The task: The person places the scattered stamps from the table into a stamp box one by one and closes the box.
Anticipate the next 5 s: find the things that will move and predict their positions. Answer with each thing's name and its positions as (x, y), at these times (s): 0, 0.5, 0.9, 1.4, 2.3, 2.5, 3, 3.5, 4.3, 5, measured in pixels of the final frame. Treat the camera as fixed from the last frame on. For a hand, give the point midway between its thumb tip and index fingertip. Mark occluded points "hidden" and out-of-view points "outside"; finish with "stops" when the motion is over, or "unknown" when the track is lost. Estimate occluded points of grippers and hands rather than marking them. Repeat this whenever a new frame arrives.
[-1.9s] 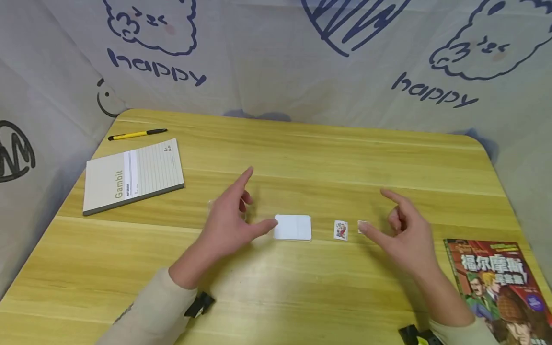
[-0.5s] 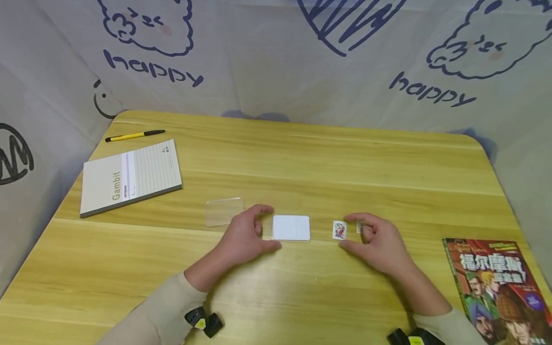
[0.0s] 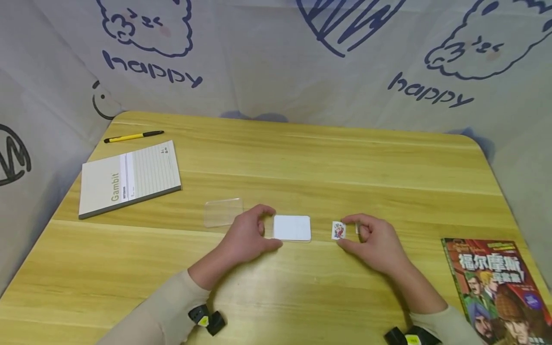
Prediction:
white stamp box base: (292, 228) (297, 227) (302, 227) stops
white stamp with red picture: (339, 231) (340, 229) (341, 227) (340, 225) (315, 222) (308, 222) (299, 224) stops
left hand: (277, 225) (284, 224) stops
right hand: (334, 229) (335, 228) (337, 226) (336, 225) (312, 221) (305, 221) (297, 223) (295, 224) (303, 222) (336, 224)

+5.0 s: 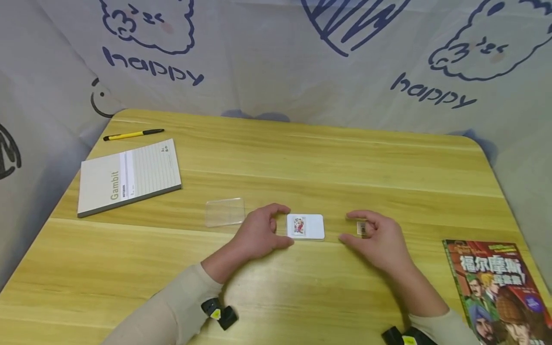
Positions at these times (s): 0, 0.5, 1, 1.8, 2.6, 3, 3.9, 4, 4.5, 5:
small tan stamp: (363, 228) (363, 228) (363, 230) (362, 228) (337, 225) (328, 225) (319, 225) stops
right hand: (337, 224) (351, 225) (353, 226) (352, 226) (330, 224) (321, 224) (312, 223) stops

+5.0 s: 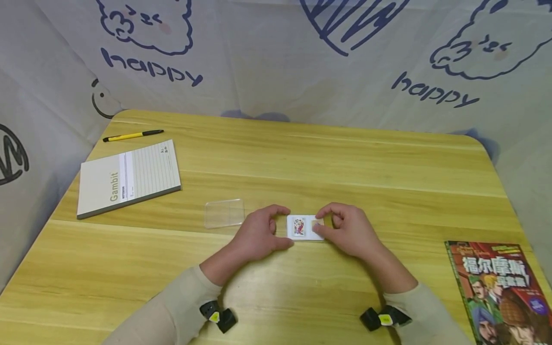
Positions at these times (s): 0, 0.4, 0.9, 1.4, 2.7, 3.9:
clear plastic box lid: (224, 213) (224, 213) (224, 213) (224, 213) (223, 213) (249, 212)
left hand: (289, 225) (289, 226) (289, 226) (287, 225) (215, 214) (236, 214)

